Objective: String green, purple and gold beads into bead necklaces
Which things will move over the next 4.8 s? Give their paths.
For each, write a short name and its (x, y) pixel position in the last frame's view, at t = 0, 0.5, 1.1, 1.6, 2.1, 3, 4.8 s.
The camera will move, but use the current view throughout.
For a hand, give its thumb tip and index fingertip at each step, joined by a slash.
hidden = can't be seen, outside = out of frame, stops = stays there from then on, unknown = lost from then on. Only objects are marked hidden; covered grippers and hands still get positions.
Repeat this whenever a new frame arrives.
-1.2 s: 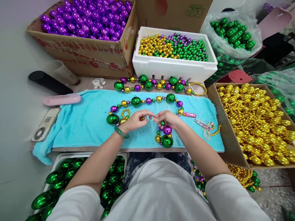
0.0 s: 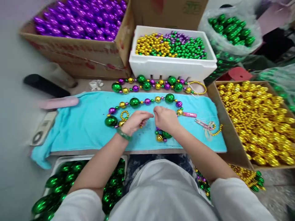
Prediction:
green, purple and gold bead necklace: (145, 115) (141, 114) (145, 115) (143, 116) (143, 118) (141, 119) (140, 120)
left hand: (152, 116)/(148, 120) (151, 115)/(146, 118) (146, 118)/(146, 121) (149, 121)/(151, 121) (143, 119)/(142, 122) (146, 116)/(144, 118) (149, 116)/(146, 120)
right hand: (153, 113)/(153, 113) (149, 121)/(149, 121) (146, 125)/(144, 121) (151, 122)/(152, 121) (164, 119)/(165, 119) (154, 121)/(156, 120) unknown

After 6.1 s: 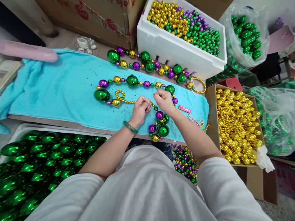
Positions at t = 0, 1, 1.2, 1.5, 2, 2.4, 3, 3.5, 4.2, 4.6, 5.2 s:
left hand: (152, 101)/(147, 104) (152, 104)/(148, 107) (153, 105)/(150, 107) (156, 110)/(152, 111) (154, 110)/(152, 112) (154, 109)/(152, 111) (154, 110)/(151, 110) (153, 112)/(150, 113) (148, 106)/(147, 108) (149, 106)/(148, 109) (147, 109)/(147, 112)
right hand: (154, 95)/(159, 100) (154, 94)/(158, 99) (152, 94)/(158, 99) (151, 95)/(157, 100) (151, 92)/(158, 97) (153, 93)/(159, 97) (142, 122)/(143, 121) (139, 128)/(141, 129) (152, 111)/(151, 109) (155, 93)/(158, 95) (150, 92)/(156, 94)

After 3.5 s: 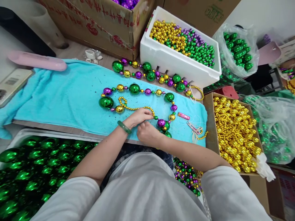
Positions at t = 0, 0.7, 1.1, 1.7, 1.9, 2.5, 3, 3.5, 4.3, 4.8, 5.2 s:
left hand: (153, 118)/(151, 119) (149, 113)/(148, 115) (150, 113)/(149, 115) (147, 115)/(148, 118) (146, 112)/(147, 115) (143, 106)/(142, 109) (147, 104)/(143, 109) (149, 104)/(148, 107) (151, 107)/(152, 105) (150, 105)/(150, 107) (146, 103)/(146, 105)
right hand: (140, 134)/(141, 135) (153, 117)/(152, 116) (156, 100)/(159, 103) (152, 99)/(157, 102) (150, 100)/(155, 103) (147, 103)/(151, 105) (147, 103)/(152, 105) (148, 102)/(152, 104) (150, 104)/(151, 104) (153, 106)/(153, 99) (168, 112)/(177, 105)

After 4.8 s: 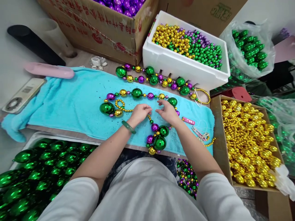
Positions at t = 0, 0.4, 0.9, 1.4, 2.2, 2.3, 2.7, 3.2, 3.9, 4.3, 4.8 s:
green, purple and gold bead necklace: (141, 114) (142, 114) (147, 111) stops
left hand: (152, 109)/(152, 111) (148, 108)/(148, 109) (148, 108)/(147, 109) (154, 106)/(152, 107) (155, 112)/(153, 101) (153, 111)/(154, 101) (155, 112)/(155, 112) (149, 115)/(151, 117) (148, 109)/(145, 112) (148, 102)/(147, 106) (150, 104)/(147, 108)
right hand: (156, 111)/(156, 104) (171, 116)/(180, 109) (184, 108)/(183, 104) (153, 108)/(150, 101) (158, 108)/(156, 109) (159, 108)/(156, 110) (159, 110)/(158, 111) (162, 107)/(162, 108) (164, 101)/(166, 102) (158, 97)/(162, 101) (160, 95)/(164, 100)

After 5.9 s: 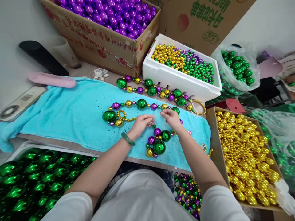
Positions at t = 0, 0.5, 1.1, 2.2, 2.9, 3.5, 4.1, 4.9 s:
green, purple and gold bead necklace: (144, 122) (145, 122) (144, 122) (144, 121) (145, 121) (145, 122) (144, 122) (157, 108)
left hand: (155, 118)/(155, 117) (158, 118)/(156, 119) (154, 119)/(154, 118) (149, 120)/(150, 121) (155, 115)/(151, 116) (152, 112)/(149, 113) (151, 116)/(150, 117) (134, 110)/(130, 111)
right hand: (160, 113)/(163, 115) (157, 110)/(155, 110) (153, 121)/(155, 123) (164, 114)/(168, 114) (157, 110)/(160, 114) (156, 111)/(160, 114) (155, 117)/(155, 117) (227, 72)/(227, 85)

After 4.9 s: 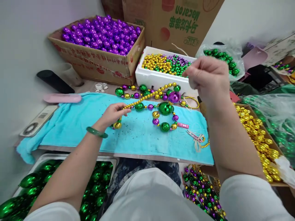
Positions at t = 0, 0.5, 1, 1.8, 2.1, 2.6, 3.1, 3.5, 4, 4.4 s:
green, purple and gold bead necklace: (148, 104) (151, 84) (147, 117) (149, 128) (153, 125) (155, 124) (152, 124) (151, 124) stops
small thread snips: (195, 136) (195, 136) (195, 136) (195, 136) (195, 136) (193, 133) (200, 131) (185, 131) (179, 129) (190, 133)
left hand: (132, 111)/(129, 112) (132, 114)/(130, 102) (137, 133)/(137, 125) (181, 136)/(178, 137) (176, 123)/(171, 124) (184, 121)/(180, 123) (181, 121)/(180, 123) (182, 121)/(180, 123) (184, 122)/(181, 124) (181, 118)/(178, 120)

